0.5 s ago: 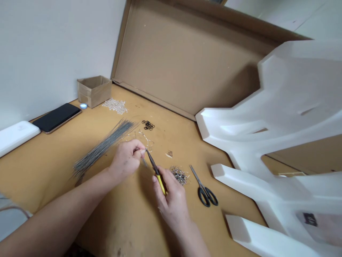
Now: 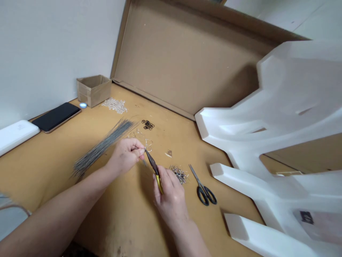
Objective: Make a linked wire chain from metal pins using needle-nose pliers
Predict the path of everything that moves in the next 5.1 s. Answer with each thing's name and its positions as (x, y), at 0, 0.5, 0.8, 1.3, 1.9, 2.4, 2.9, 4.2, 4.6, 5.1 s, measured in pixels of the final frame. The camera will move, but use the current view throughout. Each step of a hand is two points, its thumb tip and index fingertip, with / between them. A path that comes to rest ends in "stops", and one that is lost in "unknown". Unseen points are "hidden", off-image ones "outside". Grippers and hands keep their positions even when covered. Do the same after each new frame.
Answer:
yellow-handled needle-nose pliers: (157, 173) (156, 172) (157, 173) (162, 173) (155, 173) (156, 173) (160, 176) (169, 184) (167, 185) (175, 177)
linked wire pin chain: (145, 149) (141, 154) (141, 157) (142, 147) (146, 148) (147, 148) (149, 151) (150, 165) (149, 166) (146, 150)
left hand: (143, 150)/(144, 153) (140, 156)/(139, 157) (141, 159)/(138, 158) (141, 145)/(140, 146) (145, 147)/(146, 147) (146, 149)/(147, 149) (146, 151)/(146, 153) (147, 166)/(143, 167) (146, 168)/(144, 170) (145, 150)/(143, 154)
right hand: (155, 175)/(152, 165) (163, 178)/(153, 167) (167, 181)/(153, 170) (158, 173)/(154, 165) (158, 176)/(148, 172) (158, 175)/(149, 173) (158, 178)/(151, 176) (179, 187)/(169, 182) (184, 192)/(175, 193) (172, 180)/(168, 173)

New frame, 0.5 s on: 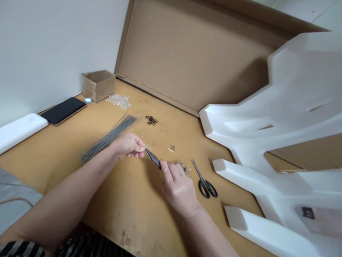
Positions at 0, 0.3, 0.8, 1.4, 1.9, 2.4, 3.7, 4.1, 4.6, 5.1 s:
yellow-handled needle-nose pliers: (160, 165) (161, 166) (166, 165) (160, 165) (161, 165) (164, 168) (173, 175) (171, 176) (179, 169) (163, 170)
linked wire pin chain: (146, 148) (146, 150) (147, 141) (151, 141) (152, 141) (154, 145) (154, 157) (154, 158) (150, 144) (152, 142)
left hand: (144, 149)/(144, 150) (146, 152)/(143, 151) (146, 139)/(145, 139) (150, 140)/(151, 141) (151, 142)/(152, 142) (151, 145)/(151, 146) (152, 159)/(148, 159) (151, 160)/(149, 162) (149, 143)/(148, 147) (150, 140)/(149, 144)
right hand: (167, 171)/(157, 161) (170, 173)/(157, 163) (162, 166)/(158, 158) (162, 168)/(153, 164) (163, 167)/(154, 165) (163, 169)/(155, 168) (183, 178)/(173, 174) (188, 182)/(178, 184) (176, 172)/(172, 166) (169, 168)/(156, 169)

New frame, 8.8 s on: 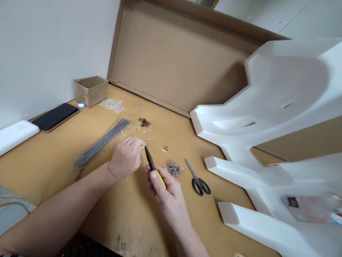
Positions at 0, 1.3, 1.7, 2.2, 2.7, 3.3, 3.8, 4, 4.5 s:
yellow-handled needle-nose pliers: (153, 170) (154, 174) (156, 176) (161, 182) (161, 169) (157, 170) stops
linked wire pin chain: (145, 145) (146, 146) (146, 151) (148, 165) (145, 146) (148, 145) stops
left hand: (142, 144)/(144, 148) (148, 146)/(144, 150) (144, 156)/(141, 154) (142, 167)/(140, 165) (147, 146)/(143, 146) (145, 149)/(146, 147) stops
right hand: (150, 172)/(143, 167) (150, 176)/(149, 165) (154, 178)/(151, 168) (160, 184)/(156, 175) (156, 173)/(154, 164) (152, 175)/(150, 165) stops

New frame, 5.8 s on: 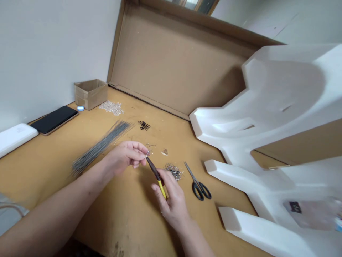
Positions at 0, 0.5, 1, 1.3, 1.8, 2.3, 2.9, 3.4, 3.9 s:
yellow-handled needle-nose pliers: (159, 178) (161, 175) (144, 183) (142, 184) (141, 187) stops
linked wire pin chain: (149, 153) (148, 149) (143, 150) (144, 150) (146, 153) (147, 156) (151, 159) (153, 160) (153, 159)
left hand: (146, 157)/(146, 153) (146, 154)/(145, 150) (142, 151)/(143, 145) (141, 152)/(144, 148) (142, 155)/(145, 153) (141, 158)/(146, 159) (148, 149)/(142, 149) (154, 166)/(148, 159) (151, 161)/(147, 158)
right hand: (154, 183)/(152, 172) (156, 179)/(155, 169) (142, 191)/(140, 176) (142, 194)/(139, 177) (144, 181)/(143, 172) (147, 153)/(147, 161) (161, 155)/(159, 161) stops

